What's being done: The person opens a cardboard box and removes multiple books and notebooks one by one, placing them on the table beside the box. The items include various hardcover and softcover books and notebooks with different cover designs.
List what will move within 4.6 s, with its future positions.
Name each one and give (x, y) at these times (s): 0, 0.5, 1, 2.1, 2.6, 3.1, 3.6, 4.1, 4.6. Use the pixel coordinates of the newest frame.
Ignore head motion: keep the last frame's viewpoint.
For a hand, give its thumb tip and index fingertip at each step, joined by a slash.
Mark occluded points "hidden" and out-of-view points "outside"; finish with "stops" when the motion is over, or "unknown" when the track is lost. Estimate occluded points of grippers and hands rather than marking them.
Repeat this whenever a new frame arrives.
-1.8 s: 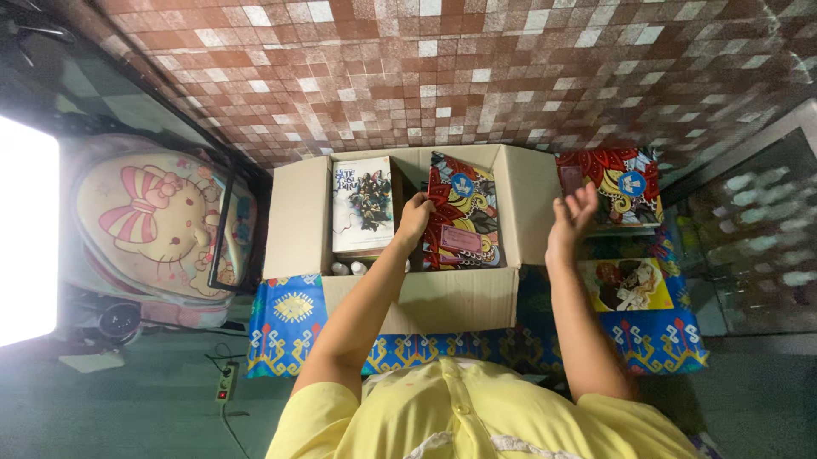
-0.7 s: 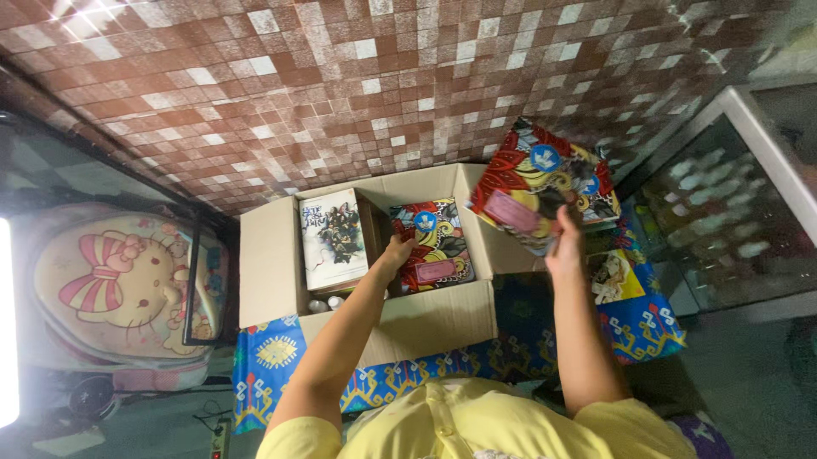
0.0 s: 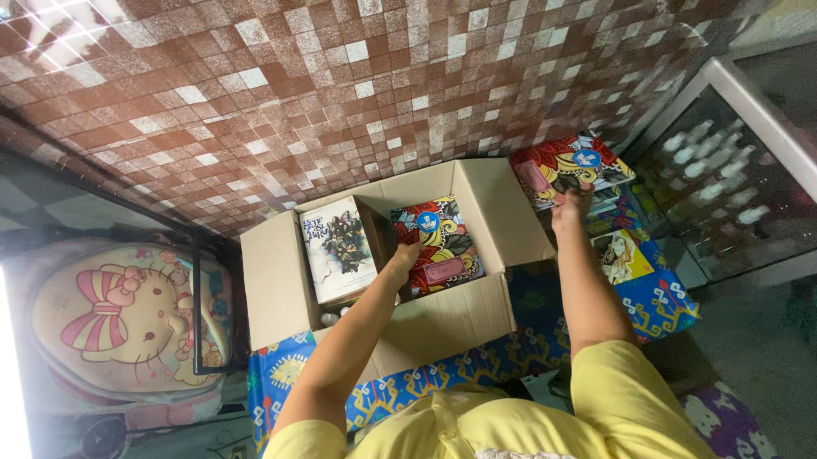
red floral batik notebook: (571, 171) (537, 173) (537, 173) (537, 173) hidden hidden hidden hidden hidden
red floral batik notebook: (437, 245) (440, 238) (440, 211) (601, 151) (564, 168) (556, 171) (530, 178) stops
red floral batik notebook: hidden hidden (427, 249) (427, 249) (427, 249) (433, 234) (428, 211) (452, 208) (606, 162)
left hand: (431, 234)/(436, 237) (439, 237)/(445, 228) (416, 228)/(419, 212) (437, 236)/(449, 242) (427, 232)/(434, 235) (421, 237)/(423, 221) (400, 225)/(403, 209) (406, 207)/(427, 198) (424, 224)/(421, 223)
right hand: (574, 164)/(590, 156) (558, 168)/(598, 155) (483, 203)/(508, 173) (618, 168)/(627, 160) (565, 164)/(558, 158) (556, 178)/(578, 175) (498, 182)/(524, 155) (487, 202)/(485, 186) (611, 172)/(610, 163)

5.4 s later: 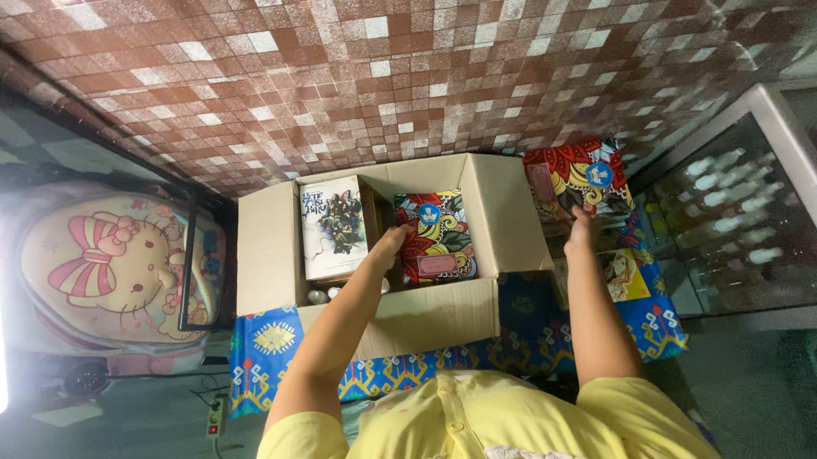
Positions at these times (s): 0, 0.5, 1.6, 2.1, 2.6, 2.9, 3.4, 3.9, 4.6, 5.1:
red floral batik notebook: (435, 236) (438, 225) (463, 216) (593, 169) (581, 180) (577, 188) (583, 201) stops
red floral batik notebook: hidden hidden hidden (432, 236) (433, 233) (435, 231) (435, 211) (436, 202) (528, 174) (622, 186)
left hand: (418, 219)/(430, 226) (432, 223)/(424, 200) (417, 208)/(425, 200) (430, 232)/(426, 241) (419, 221)/(412, 214) (419, 222)/(410, 208) (399, 201)/(400, 190) (396, 217)/(400, 192) (428, 217)/(428, 218) (426, 221)/(436, 231)
right hand: (572, 181)/(582, 175) (565, 180)/(604, 164) (493, 214)/(489, 197) (613, 178)/(619, 162) (577, 180)/(592, 171) (579, 182)/(599, 180) (547, 181)/(569, 162) (478, 212)/(465, 204) (554, 203)/(553, 180) (639, 182)/(633, 173)

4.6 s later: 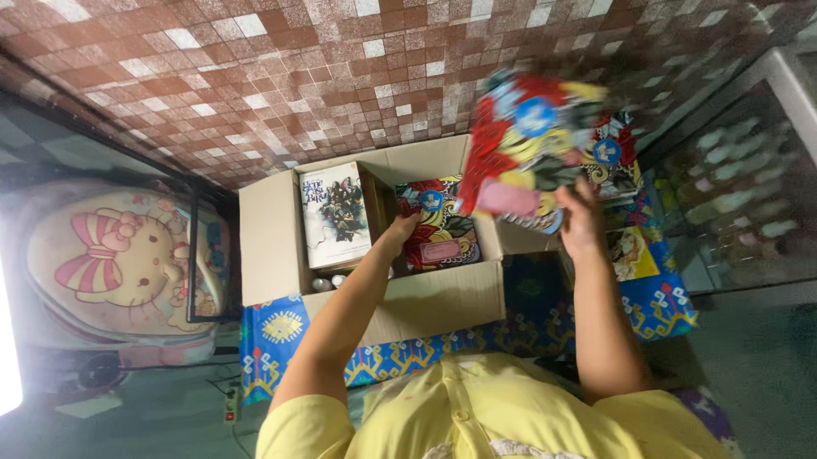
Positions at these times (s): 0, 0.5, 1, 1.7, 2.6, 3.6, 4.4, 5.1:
red floral batik notebook: (530, 150) (628, 160) (588, 152) (580, 160) (580, 160) (580, 160) hidden hidden
red floral batik notebook: (438, 224) (438, 224) (436, 223) (424, 179) (488, 177) (618, 150) (582, 156) (567, 163)
red floral batik notebook: hidden hidden hidden (435, 238) (435, 238) (435, 238) (434, 220) (435, 195)
left hand: (430, 201)/(431, 203) (429, 205)/(439, 215) (421, 204)/(416, 194) (390, 197)/(391, 177) (426, 201)/(427, 191) (434, 223)/(425, 235) (425, 211)/(422, 200) (397, 191)/(404, 174)
right hand: (558, 181)/(557, 157) (646, 156)/(640, 147) (561, 158)/(567, 149) (532, 157)/(539, 138) (520, 186)/(516, 171) (662, 165)/(644, 142) (554, 165)/(554, 173) (501, 178)/(501, 168)

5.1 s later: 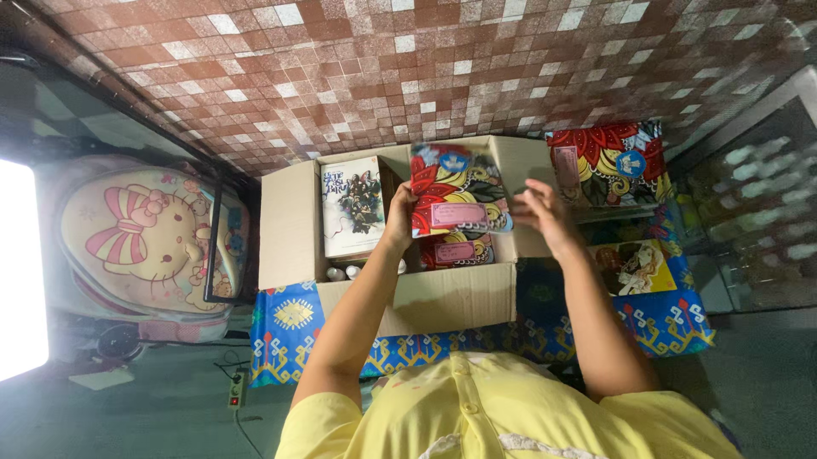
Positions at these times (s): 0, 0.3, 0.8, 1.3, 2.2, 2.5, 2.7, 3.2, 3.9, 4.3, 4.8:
red floral batik notebook: (460, 191) (469, 181) (505, 205) (659, 154) (606, 162) (614, 167) (614, 167) (614, 167) (614, 167) (614, 167) hidden
red floral batik notebook: (456, 250) (456, 250) (456, 250) (456, 250) (451, 220) (454, 215) (460, 209) (466, 179) (536, 160) (655, 150) (608, 161)
left hand: (416, 190)/(424, 174) (427, 200)/(436, 176) (453, 207)/(463, 194) (459, 225)/(448, 237) (443, 217)/(443, 218) (439, 202)/(437, 197) (426, 190)/(428, 190) (417, 203)/(424, 182) (440, 201)/(452, 192) (460, 226)/(471, 240) (456, 227)/(466, 236)
right hand: (522, 183)/(522, 174) (510, 184)/(506, 176) (537, 202)/(531, 184) (675, 167)/(663, 154) (595, 160)/(598, 164) (605, 173)/(600, 182) (590, 172)/(588, 175) (504, 196)/(510, 181) (544, 198)/(548, 174) (653, 160)/(669, 158) (604, 165)/(603, 172)

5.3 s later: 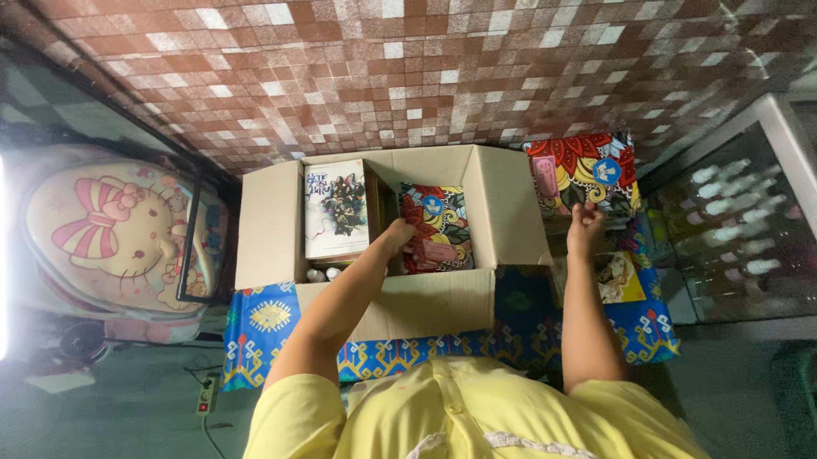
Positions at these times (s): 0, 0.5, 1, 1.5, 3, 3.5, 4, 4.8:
red floral batik notebook: (435, 226) (441, 209) (449, 201) (496, 185) (584, 176) stops
red floral batik notebook: hidden (425, 243) (425, 243) (425, 243) (425, 243) (425, 243) (433, 220) (463, 212)
left hand: (428, 225)/(432, 219) (415, 200)/(417, 192) (405, 215)/(417, 184) (416, 213)/(431, 194) (436, 234)/(447, 246) (443, 234)/(453, 245) (427, 220)/(432, 214) (416, 223)/(435, 198)
right hand: (575, 180)/(587, 183) (537, 188)/(549, 179) (477, 215)/(474, 195) (526, 200)/(528, 179) (572, 191)/(570, 202) (600, 189)/(591, 198) (511, 197)/(510, 199) (483, 222)/(478, 209)

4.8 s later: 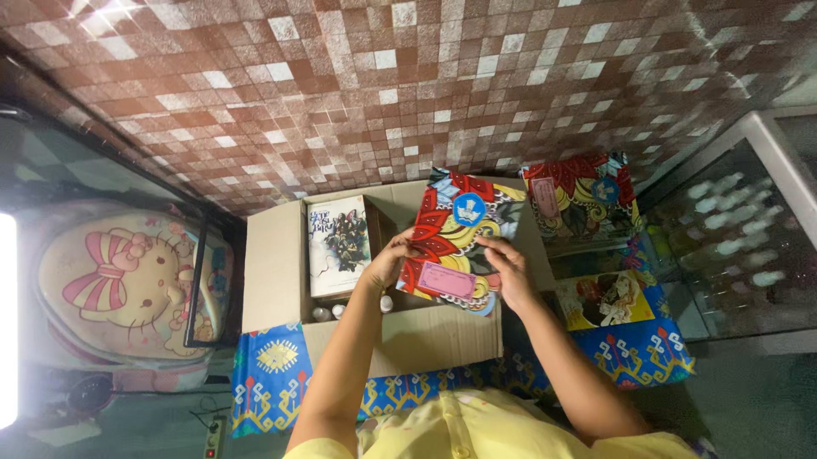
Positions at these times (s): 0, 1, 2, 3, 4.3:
red floral batik notebook: (461, 240) (577, 186) stops
white book with dark cover illustration: (340, 245) (340, 245) (336, 233) (624, 257) (602, 293)
left hand: (417, 250)/(434, 224) (410, 228)/(425, 209) (316, 243)/(304, 244) (325, 263)/(307, 245) (324, 249)/(313, 242)
right hand: (483, 245)/(477, 233) (559, 193)/(592, 177) (333, 237)/(347, 213) (614, 278)/(628, 275) (357, 234)/(366, 205)

